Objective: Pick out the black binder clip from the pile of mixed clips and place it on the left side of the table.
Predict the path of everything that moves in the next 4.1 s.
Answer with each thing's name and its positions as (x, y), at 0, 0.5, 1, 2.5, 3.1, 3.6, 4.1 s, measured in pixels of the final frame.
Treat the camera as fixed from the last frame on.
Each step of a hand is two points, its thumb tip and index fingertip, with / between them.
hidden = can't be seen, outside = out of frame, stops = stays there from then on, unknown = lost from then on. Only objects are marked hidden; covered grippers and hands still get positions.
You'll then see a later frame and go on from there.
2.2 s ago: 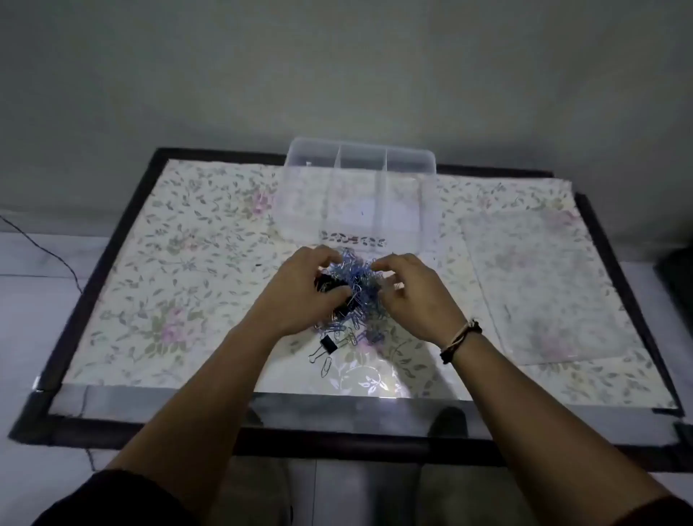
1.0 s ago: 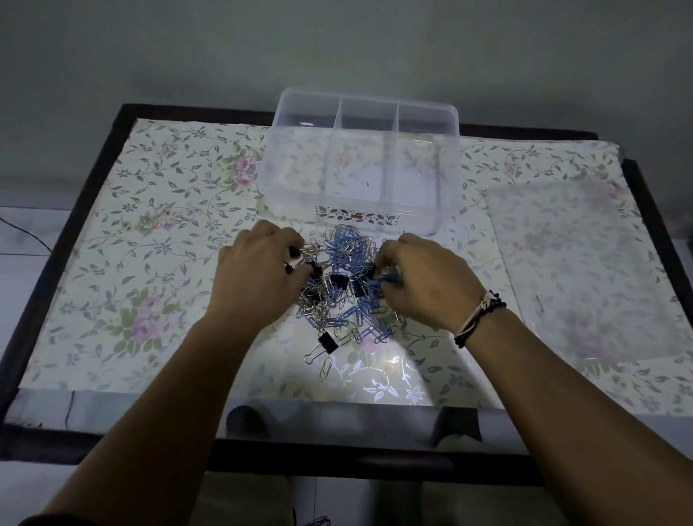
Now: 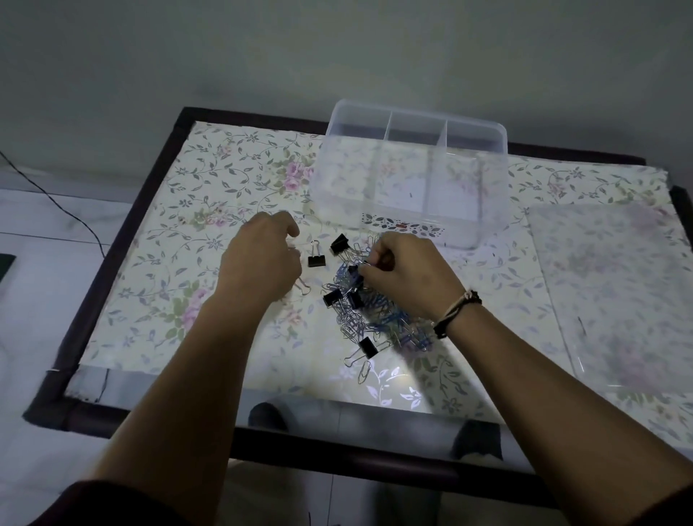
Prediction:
bunch of blue paper clips: (374, 304) (374, 304) (374, 304) (374, 304) (397, 287) (408, 300) (408, 300)
left hand: (290, 248)/(293, 230) (344, 278)/(341, 265) (352, 288)/(351, 253) (328, 291)/(326, 284) (373, 303)/(378, 283) (408, 290)/(412, 273) (415, 310)/(398, 283)
right hand: (363, 268)/(372, 269) (371, 263)/(373, 267) (373, 248)/(374, 260) (369, 290)/(364, 283) (445, 326)/(398, 314) (415, 302)/(428, 286) (421, 306)/(405, 285)

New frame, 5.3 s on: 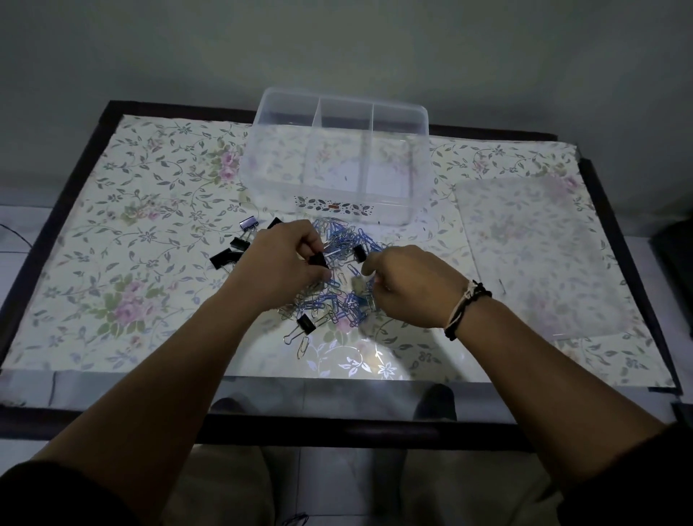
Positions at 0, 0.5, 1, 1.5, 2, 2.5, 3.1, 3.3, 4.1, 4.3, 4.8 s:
black binder clip: (305, 323) (305, 323) (305, 323) (305, 323) (305, 323) (305, 323) (305, 323) (308, 327) (252, 332) stops
black binder clip: (318, 260) (327, 261) (326, 250) (325, 243) (311, 237) (309, 235) (232, 315) stops
bunch of blue paper clips: (341, 277) (341, 277) (341, 277) (341, 277) (341, 277) (341, 277) (341, 277) (341, 277) (341, 277) (341, 277) (305, 254)
left hand: (333, 275)/(319, 257) (339, 277)/(327, 262) (338, 262)/(332, 256) (336, 251)/(329, 250) (335, 236)/(336, 242) (340, 235)/(339, 239) (231, 293)/(220, 297) (303, 319)/(283, 309) (264, 322)/(239, 293) (259, 275)/(265, 256) (280, 277)/(280, 270)
right hand: (376, 280)/(363, 269) (356, 272)/(354, 265) (366, 248)/(366, 251) (369, 247)/(356, 235) (355, 250)/(356, 251) (359, 232)/(359, 235) (311, 305)/(302, 292) (312, 305)/(303, 300) (313, 366)/(291, 343) (315, 357)/(295, 311) (329, 292)/(311, 272)

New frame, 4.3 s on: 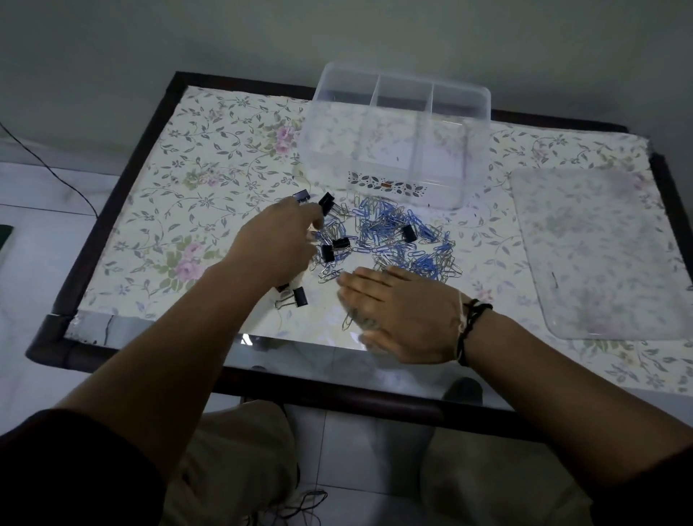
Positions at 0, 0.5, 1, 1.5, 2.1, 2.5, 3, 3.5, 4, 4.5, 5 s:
black binder clip: (341, 243) (344, 242) hidden hidden hidden hidden (299, 234) hidden hidden hidden hidden
black binder clip: (327, 253) (327, 253) (346, 249) (341, 243) hidden hidden hidden hidden hidden hidden hidden
black binder clip: hidden hidden hidden hidden (379, 218) (373, 221) (355, 218) hidden hidden hidden hidden
bunch of blue paper clips: (392, 241) (378, 215) (379, 223) (379, 223) (379, 223) (379, 223) (379, 223) (379, 223) (379, 223) (379, 223) (365, 208)
left hand: (311, 245)/(318, 227) (330, 249)/(330, 242) (328, 243)/(336, 226) (338, 235)/(338, 240) (331, 228)/(328, 229) (316, 213)/(322, 202) (300, 224)/(308, 223) (245, 226)/(246, 211) (295, 235)/(295, 225) (276, 230)/(287, 219) (282, 236)/(281, 230)
right hand: (361, 328)/(343, 283) (380, 266)/(362, 247) (355, 249)/(352, 239) (360, 263)/(360, 256) (380, 218)/(373, 184) (382, 222)/(382, 197) (359, 232)/(352, 219) (319, 229)/(301, 221) (328, 267)/(318, 231) (312, 257)/(301, 229) (334, 267)/(325, 228)

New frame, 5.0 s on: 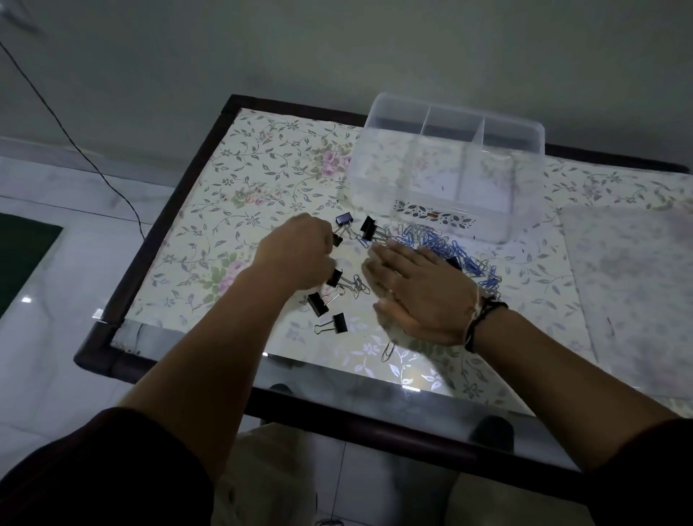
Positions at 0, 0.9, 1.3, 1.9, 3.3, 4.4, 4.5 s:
black binder clip: (454, 264) (454, 264) (454, 264) (454, 264) (454, 264) (514, 255) (514, 255)
black binder clip: (337, 240) (335, 238) (325, 236) (317, 254) (308, 246) stops
left hand: (327, 261)/(326, 255) (326, 247)/(341, 227) (307, 232)/(317, 220) (296, 243)/(314, 244) (389, 238)/(406, 226) (415, 265)/(422, 240) (417, 270)/(426, 247)
right hand: (379, 297)/(370, 256) (345, 282)/(348, 240) (355, 285)/(360, 242) (369, 264)/(354, 257) (469, 247)/(468, 247) (522, 249)/(526, 257) (510, 250)/(507, 259)

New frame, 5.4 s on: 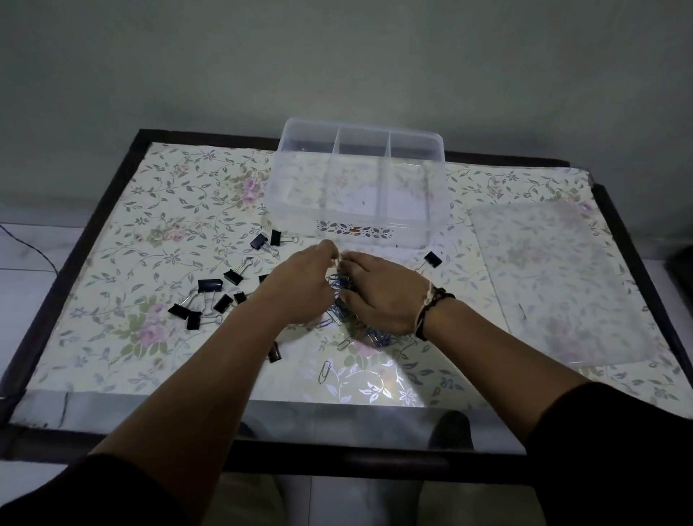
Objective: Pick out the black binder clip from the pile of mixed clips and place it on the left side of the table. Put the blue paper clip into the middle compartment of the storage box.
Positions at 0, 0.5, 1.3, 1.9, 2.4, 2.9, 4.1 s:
black binder clip: (242, 334) (242, 334) (242, 334) (242, 334) (271, 319) hidden (246, 309)
bunch of blue paper clips: (346, 298) (353, 298) (358, 302) (348, 305) (357, 309) (357, 309) (357, 303)
left hand: (315, 287)/(326, 262) (315, 300)/(311, 251) (353, 314)/(331, 261) (312, 340)/(286, 287) (339, 361)/(304, 302) (247, 311)/(241, 298) (347, 324)/(350, 268)
right hand: (345, 288)/(347, 255) (367, 303)/(384, 264) (370, 313)/(402, 279) (376, 313)/(380, 279) (404, 310)/(416, 292) (339, 428)/(326, 408) (357, 346)/(384, 303)

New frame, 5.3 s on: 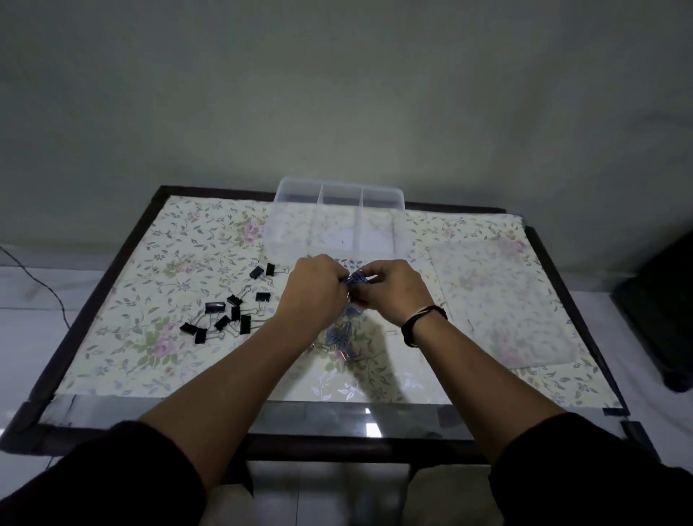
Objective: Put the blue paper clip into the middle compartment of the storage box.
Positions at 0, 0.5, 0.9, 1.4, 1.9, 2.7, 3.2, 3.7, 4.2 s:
bunch of blue paper clips: (354, 282) (350, 197) (339, 232) stops
bunch of blue paper clips: hidden (343, 296) (343, 296) (340, 302) (341, 298) (343, 206) (340, 229) stops
bunch of blue paper clips: (341, 342) (341, 342) (341, 342) (341, 342) (341, 342) (341, 342) (341, 342) (341, 323) (334, 313)
left hand: (336, 284)/(344, 292) (337, 204)/(335, 204) (335, 214)/(335, 200) (329, 316)/(328, 284) (333, 299)/(335, 299) (331, 208)/(334, 211) (332, 220)/(334, 203) (334, 359)/(329, 295) (316, 351)/(317, 285)
right hand: (352, 288)/(351, 283) (351, 211)/(349, 210) (364, 208)/(353, 207) (350, 317)/(354, 287) (349, 301)/(350, 301) (351, 209)/(349, 209) (363, 219)/(353, 214) (351, 357)/(365, 328) (352, 327)/(356, 300)

